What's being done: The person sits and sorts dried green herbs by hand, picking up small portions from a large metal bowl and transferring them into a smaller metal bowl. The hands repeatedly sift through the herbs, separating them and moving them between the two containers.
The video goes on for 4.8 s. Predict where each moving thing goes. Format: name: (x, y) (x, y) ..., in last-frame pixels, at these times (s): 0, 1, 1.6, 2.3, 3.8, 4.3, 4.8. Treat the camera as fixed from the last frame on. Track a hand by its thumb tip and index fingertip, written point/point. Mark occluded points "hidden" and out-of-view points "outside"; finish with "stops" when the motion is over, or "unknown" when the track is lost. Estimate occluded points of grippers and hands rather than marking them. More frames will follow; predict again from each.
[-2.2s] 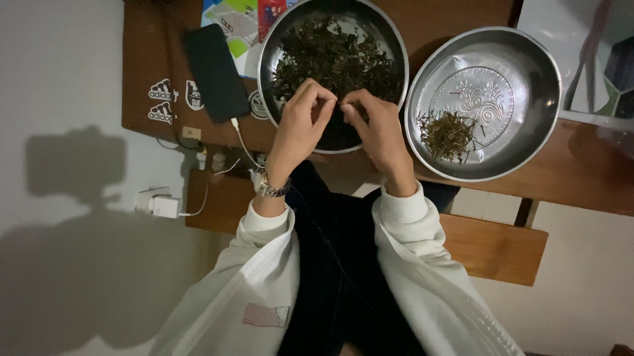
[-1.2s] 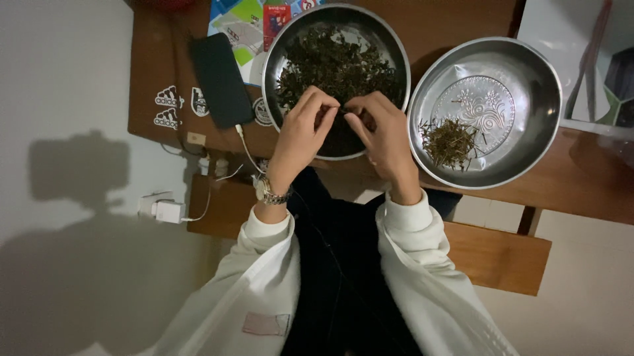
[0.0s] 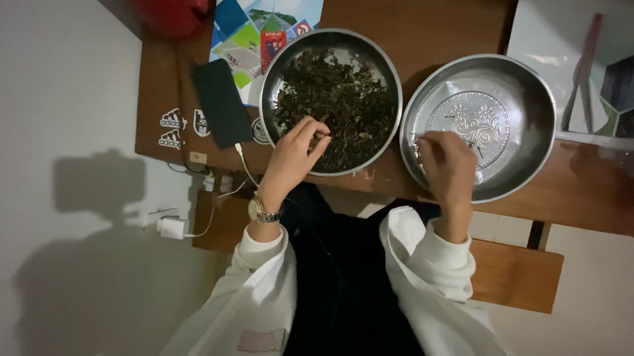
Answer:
left hand: (328, 137)/(327, 135) (318, 127)/(315, 122) (322, 134)/(318, 127) (324, 136)/(320, 131) (340, 137)/(338, 120) (338, 108)/(331, 97) (339, 109)/(332, 94)
right hand: (420, 142)/(423, 137) (448, 150)/(452, 147) (442, 152)/(447, 150) (436, 161)/(440, 157) (431, 168)/(434, 165) (426, 157)/(428, 155) (423, 148)/(427, 147)

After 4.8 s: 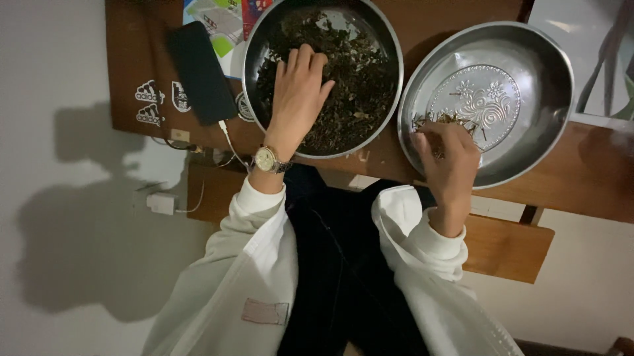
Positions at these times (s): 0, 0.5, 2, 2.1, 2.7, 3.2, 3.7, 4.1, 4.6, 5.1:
left hand: (330, 81)/(322, 65) (325, 83)/(325, 74) (326, 87)/(323, 76) (307, 94)/(323, 74) (300, 87)/(315, 76) (292, 82)/(306, 71) (313, 65)/(308, 49) (320, 69)/(327, 54) (319, 57)/(317, 62) (305, 59)/(333, 47)
right hand: (418, 132)/(423, 130) (418, 133)/(423, 130) (379, 132)/(384, 130) (381, 134)/(385, 133) (390, 134)/(394, 132) (392, 134)/(396, 132) (392, 134)/(395, 132) (393, 135)/(397, 132) stops

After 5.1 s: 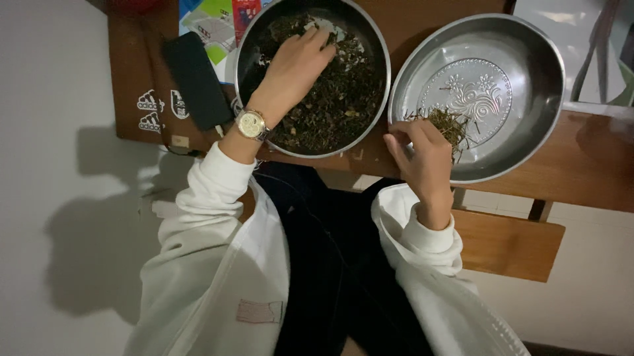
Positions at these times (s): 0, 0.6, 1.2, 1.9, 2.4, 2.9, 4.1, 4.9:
small dried herb sprig: hidden hidden hidden (318, 109) (318, 117) (330, 121) hidden hidden
left hand: (299, 65)/(325, 52) (306, 68)/(319, 58) (319, 75)/(314, 75) (317, 107)/(313, 111) (317, 116)/(314, 117) (326, 120)/(325, 121) (321, 65)/(317, 56) (324, 54)/(331, 36)
right hand: (388, 134)/(393, 130) (387, 134)/(391, 131) (374, 129)/(378, 129) (324, 110)/(327, 109) (322, 117)/(324, 116) (333, 122)/(333, 121) (442, 119)/(443, 119) (439, 116)/(442, 116)

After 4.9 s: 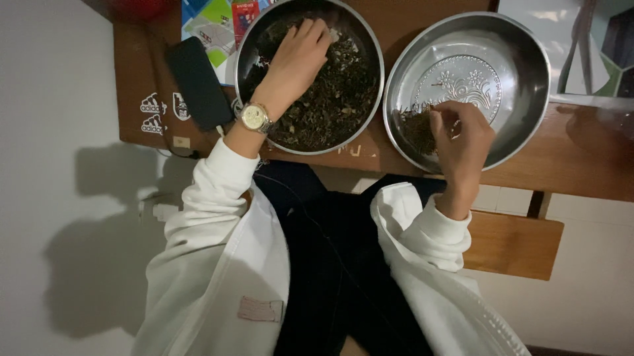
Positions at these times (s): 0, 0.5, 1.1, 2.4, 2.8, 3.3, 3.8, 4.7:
left hand: (321, 55)/(327, 38) (309, 62)/(309, 46) (301, 45)/(330, 32) (296, 54)/(328, 31) (291, 45)/(320, 33) (299, 9)/(306, 16) (294, 30)/(317, 21) (290, 62)/(319, 55)
right hand: (433, 110)/(436, 109) (430, 114)/(433, 109) (428, 112)/(429, 112) (427, 114)/(429, 111) (427, 116)/(427, 112) (424, 118)/(425, 113) (426, 114)/(428, 112) (418, 116)/(421, 113)

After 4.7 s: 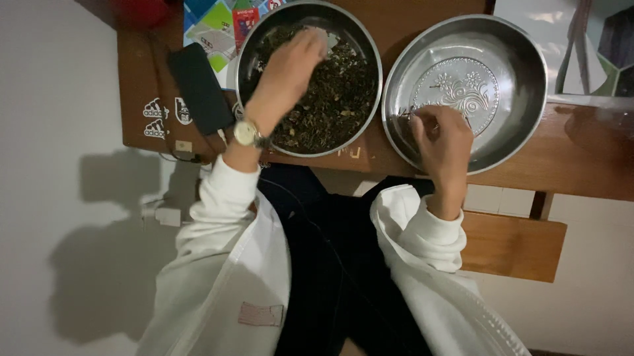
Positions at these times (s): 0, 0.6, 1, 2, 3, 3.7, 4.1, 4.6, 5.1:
left hand: (290, 66)/(318, 59) (348, 130)/(347, 127) (344, 135)/(343, 136) (338, 131)/(341, 127) (301, 46)/(308, 41) (297, 58)/(314, 33) (303, 41)/(305, 42) (313, 49)/(314, 45) (296, 50)/(318, 39)
right hand: (416, 118)/(419, 115) (362, 130)/(364, 123) (347, 139)/(352, 135) (353, 133)/(354, 131) (443, 110)/(442, 106) (435, 112)/(433, 110) (433, 113)/(430, 110) (430, 113)/(429, 110) (428, 112)/(427, 110)

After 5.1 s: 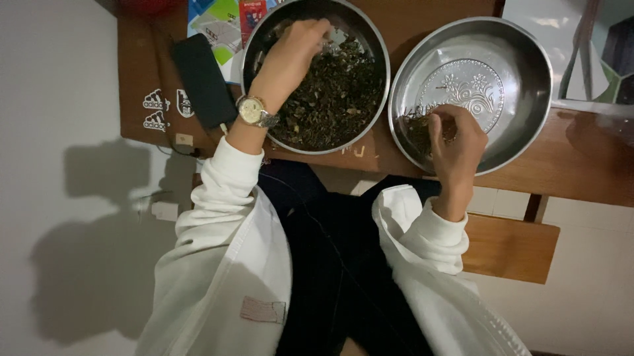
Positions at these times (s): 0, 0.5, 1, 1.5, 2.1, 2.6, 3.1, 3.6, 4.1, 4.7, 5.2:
left hand: (304, 47)/(328, 36) (311, 46)/(336, 30) (308, 50)/(336, 32) (304, 54)/(336, 34) (331, 51)/(335, 42) (326, 73)/(340, 69) (313, 86)/(315, 81) (307, 92)/(307, 89) (307, 92)/(323, 83) (331, 94)/(329, 88) (307, 88)/(323, 85)
right hand: (436, 115)/(435, 113) (436, 114)/(435, 113) (437, 116)/(434, 114) (436, 117)/(433, 114) (436, 118)/(433, 115) (427, 120)/(427, 117) (417, 121)/(417, 119) (412, 119)/(411, 116) stops

